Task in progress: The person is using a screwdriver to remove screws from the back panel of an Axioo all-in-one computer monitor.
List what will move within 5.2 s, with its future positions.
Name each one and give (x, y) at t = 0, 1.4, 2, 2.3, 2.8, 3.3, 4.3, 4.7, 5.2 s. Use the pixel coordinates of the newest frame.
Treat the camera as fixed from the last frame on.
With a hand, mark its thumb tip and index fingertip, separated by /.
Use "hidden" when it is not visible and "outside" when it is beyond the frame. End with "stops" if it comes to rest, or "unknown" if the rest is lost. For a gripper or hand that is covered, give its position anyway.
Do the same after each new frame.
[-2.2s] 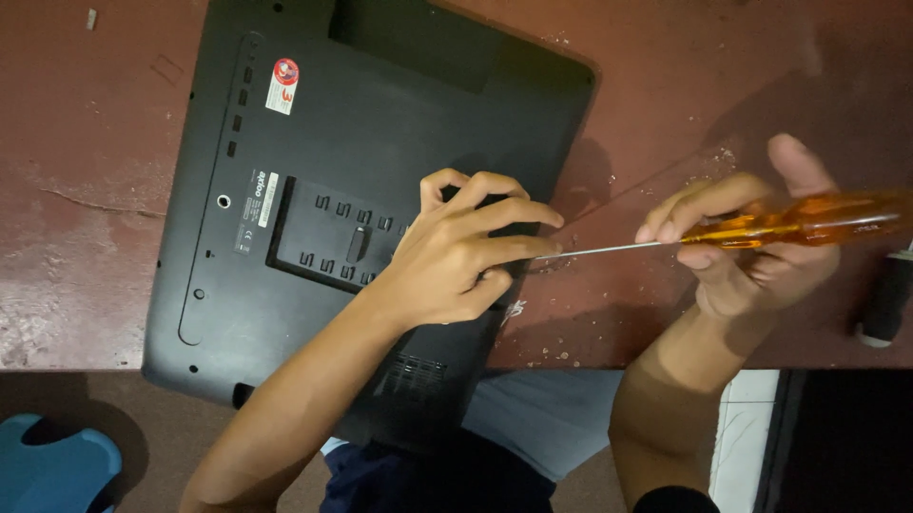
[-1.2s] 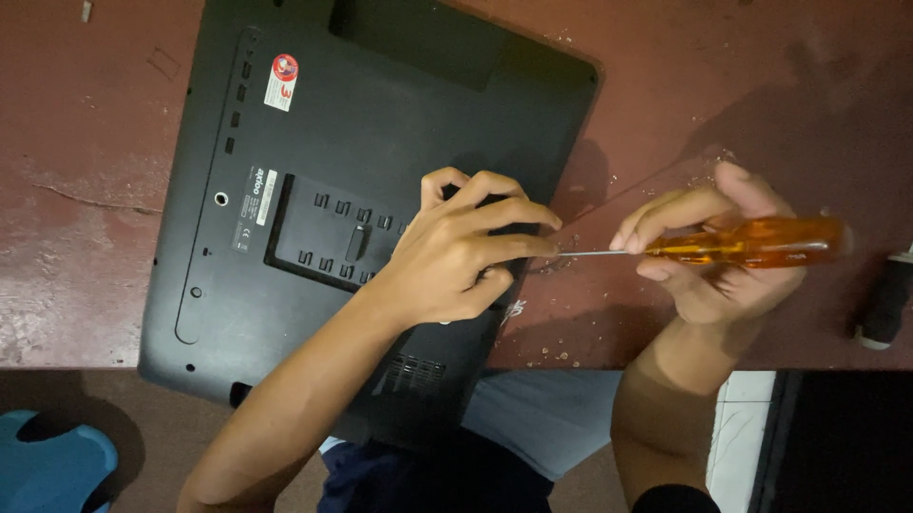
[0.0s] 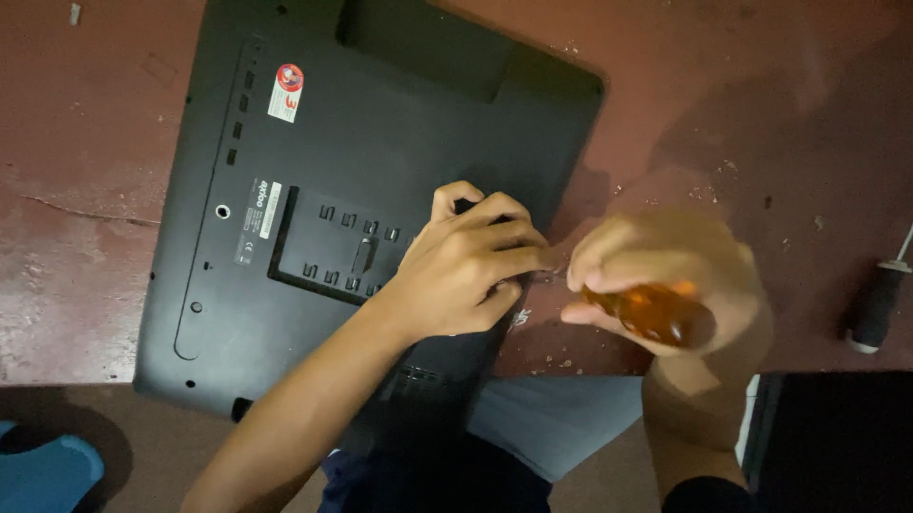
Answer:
orange-handled screwdriver: (635, 305) (639, 341) (644, 340) (638, 338) (644, 341) (654, 330) (652, 342) (626, 337) (629, 358)
left hand: (507, 267)/(549, 266) (466, 246)/(532, 210) (465, 246)/(528, 212) (466, 247)/(530, 212) (466, 245)/(530, 214) stops
right hand: (561, 322)/(581, 290) (724, 382)/(587, 319) (668, 352)/(607, 314) (592, 357)/(694, 374) (637, 389)/(627, 313) (711, 358)/(617, 312) (715, 360)/(638, 320) (585, 336)/(649, 384) (632, 395)/(606, 332)

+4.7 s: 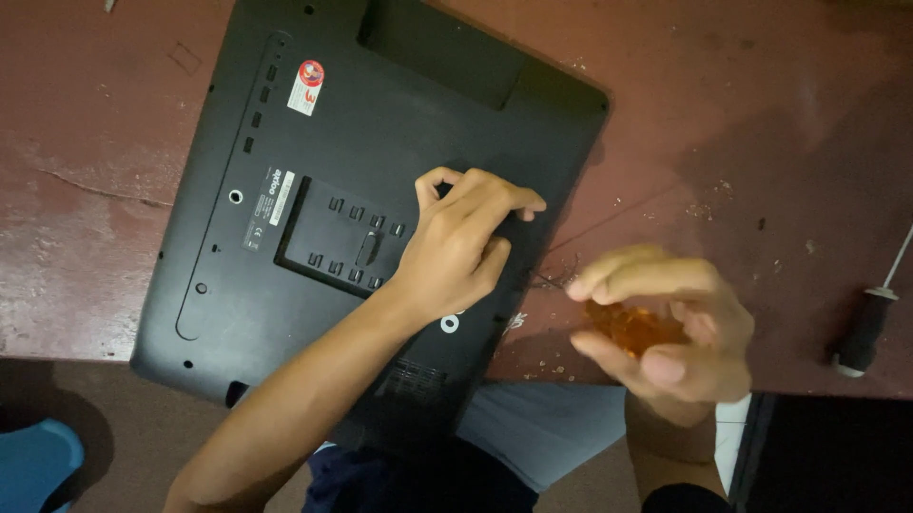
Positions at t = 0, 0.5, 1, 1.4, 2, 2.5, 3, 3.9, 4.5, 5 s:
orange-handled screwdriver: (625, 325) (626, 351) (643, 351) (649, 335) (648, 339) (637, 325) (605, 354) (628, 338) (640, 339) (651, 318)
right hand: (585, 326)/(645, 365) (627, 387)/(604, 325) (683, 399)/(613, 356) (638, 358)/(643, 309) (692, 363)/(621, 312) (659, 345)/(628, 308) (568, 375)/(611, 320) (576, 353)/(669, 349) (673, 355)/(616, 309) (672, 328)/(613, 309)

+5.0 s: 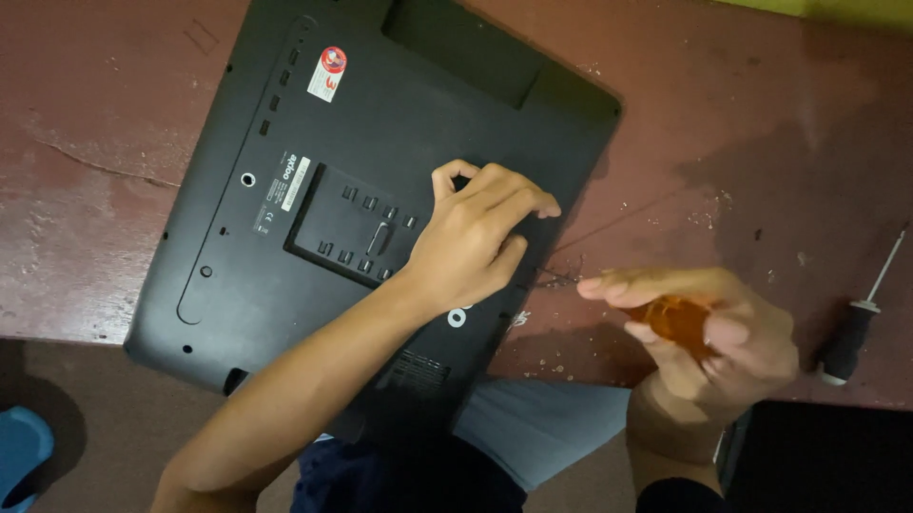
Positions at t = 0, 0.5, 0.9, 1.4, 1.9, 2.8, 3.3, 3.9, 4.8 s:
orange-handled screwdriver: (659, 313) (636, 315) (644, 314) (627, 308) (628, 317) (635, 319) (621, 315) (633, 322) (625, 320)
right hand: (679, 323)/(622, 304) (598, 329)/(675, 318) (602, 313)/(662, 311) (623, 317)/(673, 317) (598, 342)/(672, 335) (615, 323)/(672, 327) (590, 332)/(670, 330) (583, 317)/(666, 344) (614, 341)/(652, 324)

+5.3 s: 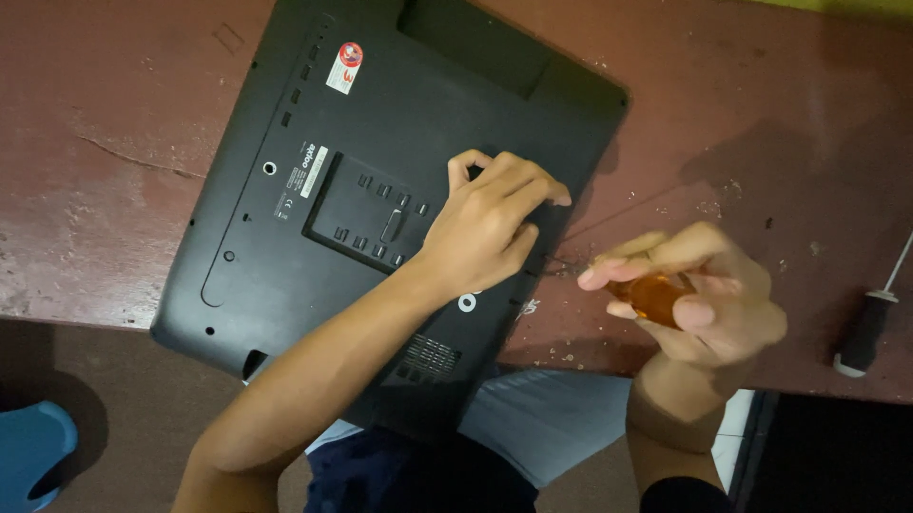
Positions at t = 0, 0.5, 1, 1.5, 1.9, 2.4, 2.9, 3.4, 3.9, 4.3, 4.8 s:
orange-handled screwdriver: (642, 292) (627, 279) (693, 250) outside outside outside outside outside (720, 111) (704, 121) (725, 131)
small black screw: hidden hidden hidden hidden hidden hidden hidden hidden (499, 89) (517, 106) (524, 106)
left hand: (512, 223)/(561, 205) (513, 223)/(563, 206) (521, 212)/(577, 199) (593, 273)/(619, 265) (732, 211)/(759, 203) (750, 207)/(760, 202) (743, 197)/(755, 195) (686, 185)/(681, 187) (490, 99)/(447, 83) (509, 103)/(476, 89) (514, 108)/(483, 91)
right hand: (684, 312)/(614, 270) (624, 292)/(622, 261) (648, 256)/(738, 220) outside outside outside outside outside (776, 120)/(813, 111) (752, 123)/(790, 110) (772, 135)/(832, 128)

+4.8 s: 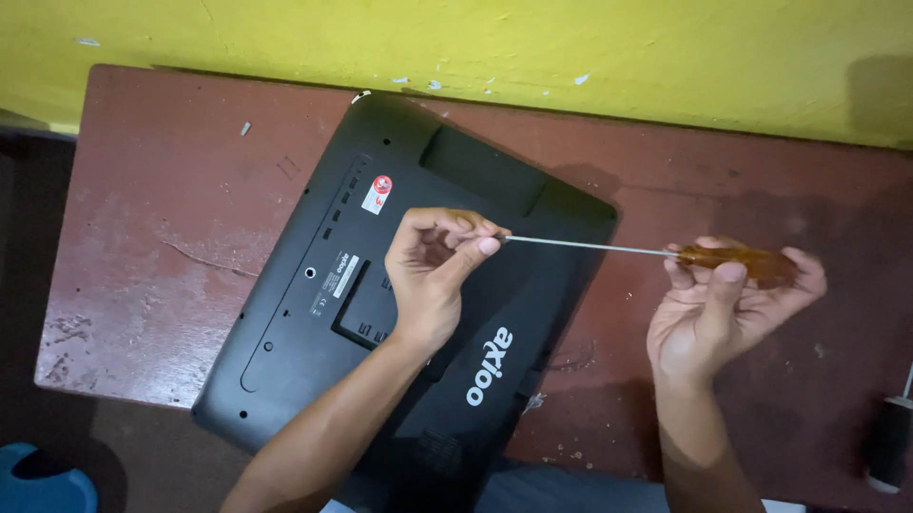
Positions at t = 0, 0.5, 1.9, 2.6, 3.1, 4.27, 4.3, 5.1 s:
orange-handled screwdriver: (689, 256) (692, 265) (891, 273) (826, 283) (804, 284) (793, 281) (793, 283) (746, 319)
small black screw: (505, 238) (500, 225) (641, 229) (636, 263) (628, 270) (628, 265) (627, 266) (619, 271)
left hand: (493, 244)/(465, 234) (492, 235)/(460, 220) (548, 292)/(523, 233) (540, 311)/(525, 252) stops
right hand: (728, 264)/(784, 258) (728, 277)/(807, 275) outside (887, 296)/(875, 273) (839, 286)/(819, 275) (797, 279)/(875, 248) (797, 285)/(889, 252) (724, 336)/(882, 333)

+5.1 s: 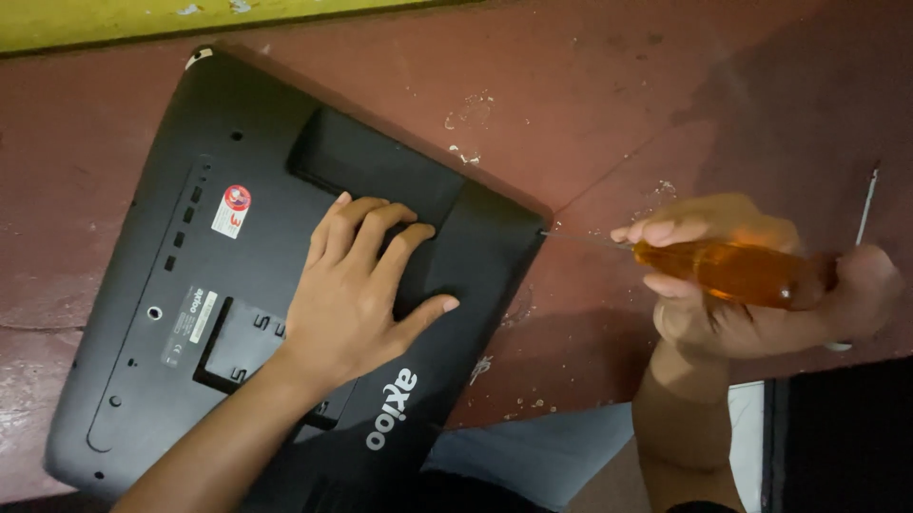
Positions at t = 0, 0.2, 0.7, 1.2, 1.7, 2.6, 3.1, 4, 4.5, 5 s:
orange-handled screwdriver: (699, 265) (697, 260) (707, 237) (702, 248) (687, 269) (699, 254) (697, 250) (683, 273) (680, 249) (661, 270)
small black screw: (544, 232) (547, 235) (551, 232) (546, 233) (542, 233) (545, 235) (545, 236) (540, 257) (531, 259) (535, 286)
right hand: (676, 287)/(863, 263) (862, 256)/(711, 240) (656, 220)/(800, 235) (701, 266)/(835, 250) (816, 297)/(698, 226) (663, 240)/(887, 309) (720, 282)/(880, 304) (639, 272)/(813, 290) (681, 254)/(828, 254) (634, 261)/(782, 261)

